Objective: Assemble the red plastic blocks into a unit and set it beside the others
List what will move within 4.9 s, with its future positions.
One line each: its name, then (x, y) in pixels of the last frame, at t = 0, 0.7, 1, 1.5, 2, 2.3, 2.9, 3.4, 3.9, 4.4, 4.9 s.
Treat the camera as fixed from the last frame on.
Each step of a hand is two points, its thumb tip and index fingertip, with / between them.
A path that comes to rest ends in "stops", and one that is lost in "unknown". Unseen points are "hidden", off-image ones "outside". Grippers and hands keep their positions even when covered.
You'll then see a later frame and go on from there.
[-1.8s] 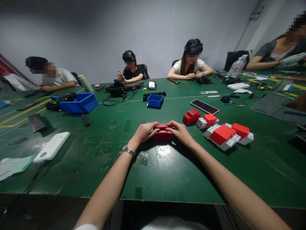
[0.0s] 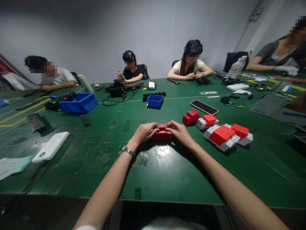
right hand: (166, 129)/(166, 129) (166, 129)/(166, 129) (166, 129)/(166, 129) (166, 129)/(165, 128) (155, 144)/(148, 139) (142, 165)/(136, 162) (142, 164)/(134, 157) (143, 163)/(136, 157) (143, 163)/(136, 157) (144, 160)/(141, 160) (157, 143)/(164, 151)

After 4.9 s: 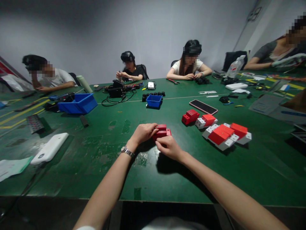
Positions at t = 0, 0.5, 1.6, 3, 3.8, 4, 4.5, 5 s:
right hand: (156, 143)/(163, 151) (173, 122)/(172, 125) (165, 129)/(165, 128) stops

